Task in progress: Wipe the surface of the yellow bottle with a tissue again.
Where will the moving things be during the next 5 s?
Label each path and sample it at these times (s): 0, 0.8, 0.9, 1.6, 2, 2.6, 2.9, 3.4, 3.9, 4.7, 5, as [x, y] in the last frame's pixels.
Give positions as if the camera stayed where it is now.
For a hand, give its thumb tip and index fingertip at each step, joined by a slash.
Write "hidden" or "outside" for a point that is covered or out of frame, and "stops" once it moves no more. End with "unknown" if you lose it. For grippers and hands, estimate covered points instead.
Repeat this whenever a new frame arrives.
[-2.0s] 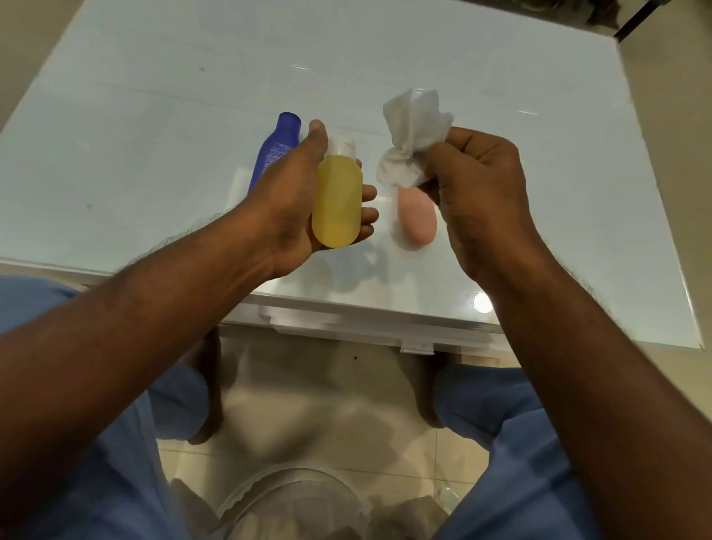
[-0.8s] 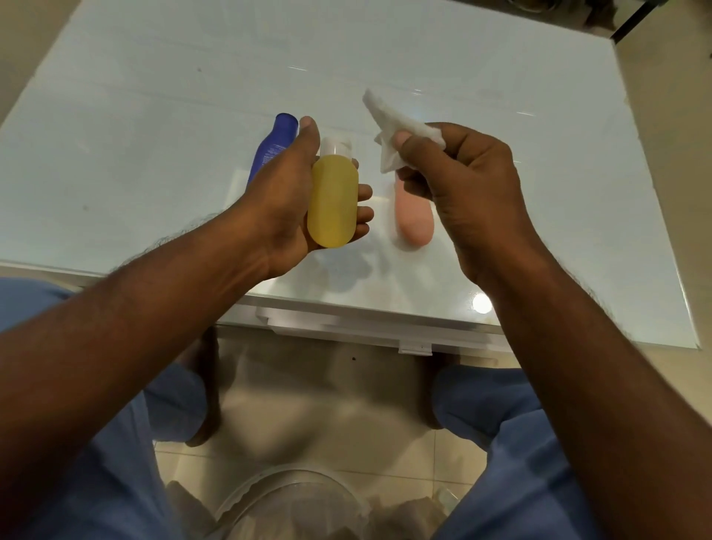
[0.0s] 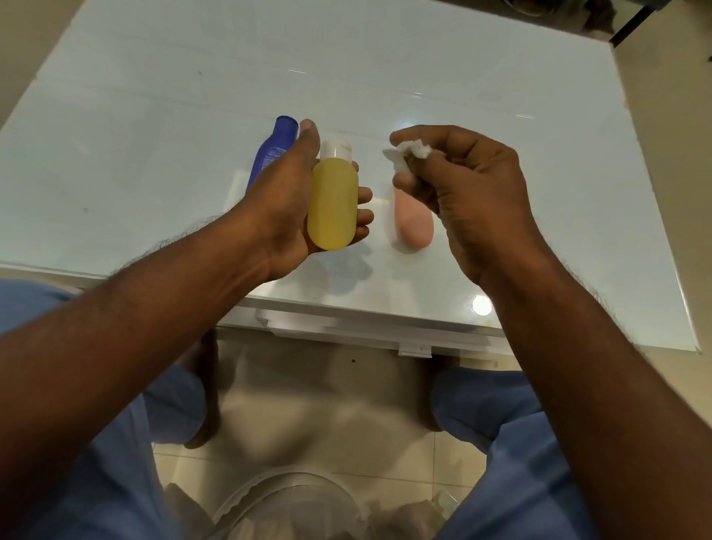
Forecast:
yellow bottle: [333, 198] [334, 199] [335, 199] [337, 190] [337, 183] [328, 179] [358, 226] [345, 200] [359, 216] [350, 205] [341, 200]
white tissue: [407, 154] [416, 158] [422, 167] [353, 169] [325, 200] [342, 174] [377, 171] [360, 175] [387, 147] [397, 140] [359, 165]
left hand: [307, 124]/[357, 175] [309, 125]/[359, 175] [308, 125]/[357, 175] [307, 118]/[356, 153] [315, 118]/[345, 152] [291, 99]/[340, 138] [347, 135]/[402, 165] [322, 118]/[379, 172] [329, 134]/[376, 178] [302, 119]/[372, 176] [290, 117]/[366, 161]
right hand: [414, 153]/[401, 146] [421, 163]/[408, 151] [432, 168]/[411, 155] [376, 178]/[365, 160] [338, 211]/[337, 202] [355, 181]/[363, 178] [370, 161]/[380, 162] [364, 175]/[376, 171] [397, 145]/[407, 149] [419, 132]/[424, 134] [371, 165]/[373, 151]

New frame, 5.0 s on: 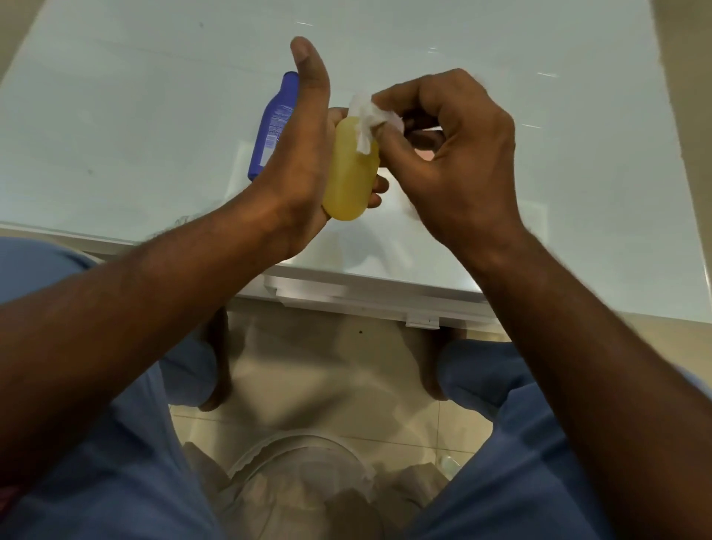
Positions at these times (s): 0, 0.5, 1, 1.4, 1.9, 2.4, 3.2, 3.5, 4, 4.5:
yellow bottle: [353, 160] [356, 156] [362, 170] [353, 160] [355, 165] [360, 164] [348, 124] [340, 130] [365, 104] [373, 136]
white tissue: [373, 119] [377, 123] [382, 122] [368, 140] [374, 136] [374, 132] [348, 152] [340, 187] [359, 139] [404, 91]
left hand: [300, 64]/[380, 119] [312, 61]/[392, 109] [322, 72]/[397, 134] [322, 70]/[398, 129] [320, 74]/[394, 116] [337, 80]/[389, 110] [296, 70]/[367, 100] [285, 70]/[362, 128] [325, 68]/[372, 113] [333, 72]/[382, 113]
right hand: [386, 119]/[388, 105] [397, 119]/[397, 110] [409, 115]/[407, 109] [385, 133]/[381, 124] [397, 129]/[396, 122] [396, 125]/[398, 118] [362, 151]/[367, 141] [338, 181]/[344, 181] [380, 130]/[393, 126] [433, 85]/[438, 82]

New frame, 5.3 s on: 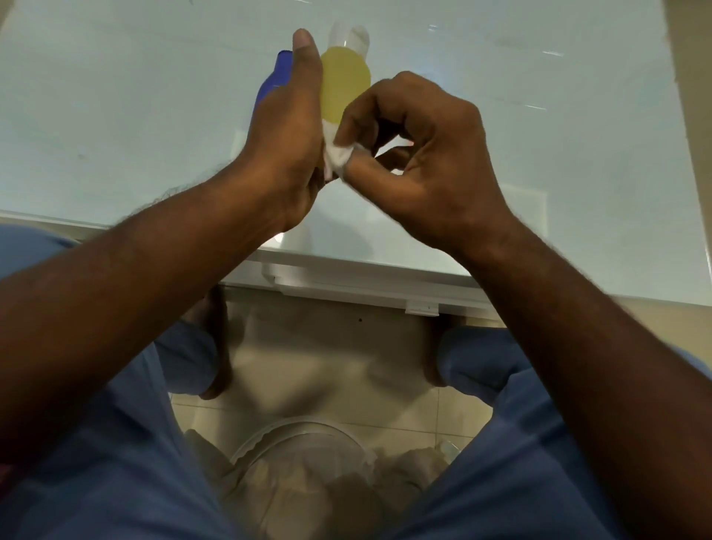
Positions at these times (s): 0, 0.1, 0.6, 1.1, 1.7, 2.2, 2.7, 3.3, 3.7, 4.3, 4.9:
yellow bottle: [343, 91] [355, 107] [373, 148] [345, 127] [340, 130] [344, 127] [349, 133] [348, 135] [325, 113] [342, 131] [357, 145]
white tissue: [337, 154] [368, 98] [391, 95] [345, 151] [330, 199] [393, 92] [406, 101] [374, 124] [333, 166] [370, 130] [384, 107]
left hand: [296, 41]/[343, 85] [323, 48]/[358, 97] [369, 68]/[397, 122] [317, 59]/[383, 108] [293, 55]/[378, 121] [301, 49]/[386, 112] [304, 51]/[391, 119] [315, 63]/[386, 109] [287, 59]/[360, 105] [316, 76]/[367, 101] [334, 86]/[376, 103]
right hand: [349, 148]/[354, 139] [389, 106]/[395, 98] [398, 89]/[397, 90] [361, 154]/[360, 148] [337, 193]/[344, 199] [441, 88]/[413, 82] [416, 104]/[408, 52] [384, 120]/[374, 102] [341, 157]/[330, 146] [386, 116]/[383, 101] [403, 99]/[402, 93]

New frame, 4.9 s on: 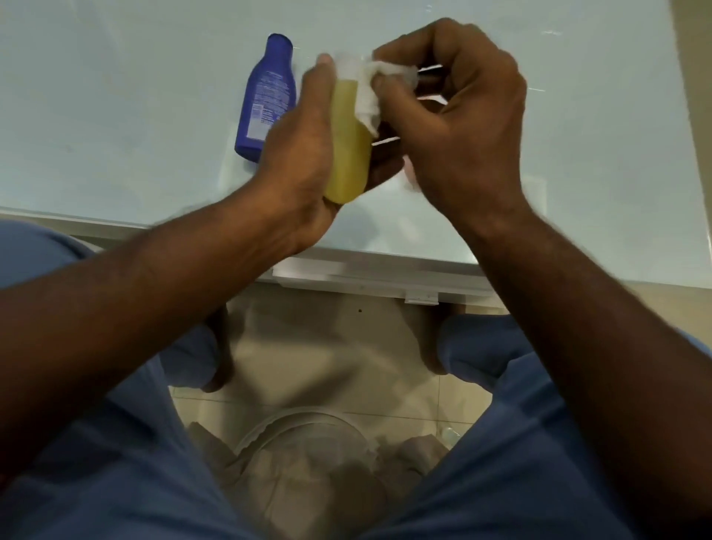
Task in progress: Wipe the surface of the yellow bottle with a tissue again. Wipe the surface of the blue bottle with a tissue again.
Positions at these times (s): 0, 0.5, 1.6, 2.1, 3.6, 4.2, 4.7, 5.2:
yellow bottle: [349, 131] [329, 104] [355, 145] [359, 136] hidden [371, 142] stops
blue bottle: [266, 99] [266, 99] [266, 99] [266, 99] [356, 81] [339, 87] [367, 101] [356, 84]
white tissue: [376, 90] [341, 134] [481, 42] [462, 45] [351, 103] [348, 76] [389, 30] [385, 53]
left hand: [324, 68]/[368, 87] [304, 48]/[358, 87] [363, 142]/[347, 76] [362, 165]/[366, 102] outside/[385, 97] [275, 11]/[361, 81] [308, 24]/[378, 89] [286, 9]/[366, 78]
right hand: [396, 81]/[394, 75] [355, 125]/[355, 116] [497, 47]/[492, 19] [483, 53]/[476, 28] [365, 117]/[352, 90] [369, 108]/[365, 68] [403, 53]/[407, 22] [397, 74]/[404, 49]

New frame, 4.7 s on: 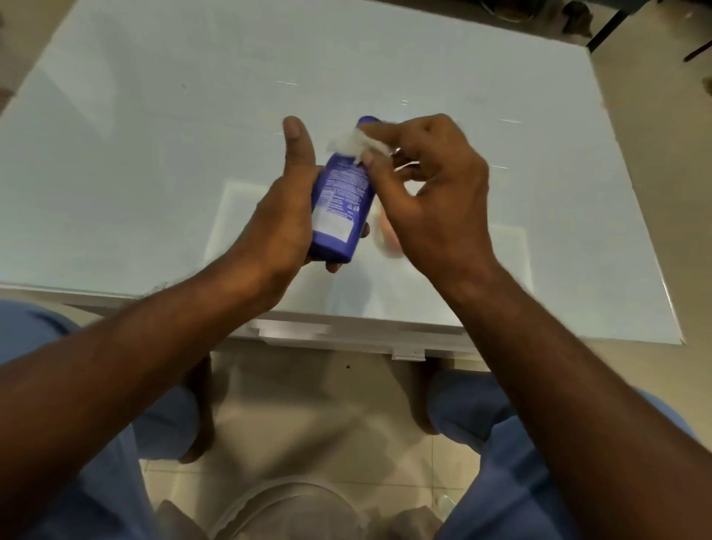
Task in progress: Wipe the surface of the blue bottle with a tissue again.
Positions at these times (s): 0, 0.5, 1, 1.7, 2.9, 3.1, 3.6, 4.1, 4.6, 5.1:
blue bottle: [344, 191] [334, 177] [328, 174] [321, 187] [263, 181] [261, 182] [251, 185] stops
white tissue: [358, 146] [355, 164] [348, 184] [334, 174] [427, 218] [427, 256] [448, 295] [448, 295] [448, 295] hidden
left hand: [293, 133]/[356, 177] [274, 123]/[345, 168] [272, 117]/[354, 175] [313, 155]/[340, 173] [257, 164]/[239, 143] [253, 176]/[233, 147] [245, 178]/[223, 119] [240, 255]/[198, 173] [231, 214]/[202, 154] [279, 245]/[231, 163]
right hand: [375, 153]/[377, 129] [370, 169]/[375, 149] [363, 183]/[365, 168] [347, 185]/[347, 172] [438, 209]/[414, 207] [436, 252]/[422, 241] [437, 299]/[436, 242] [429, 324]/[442, 264] [464, 264]/[462, 253] [398, 287]/[447, 231]

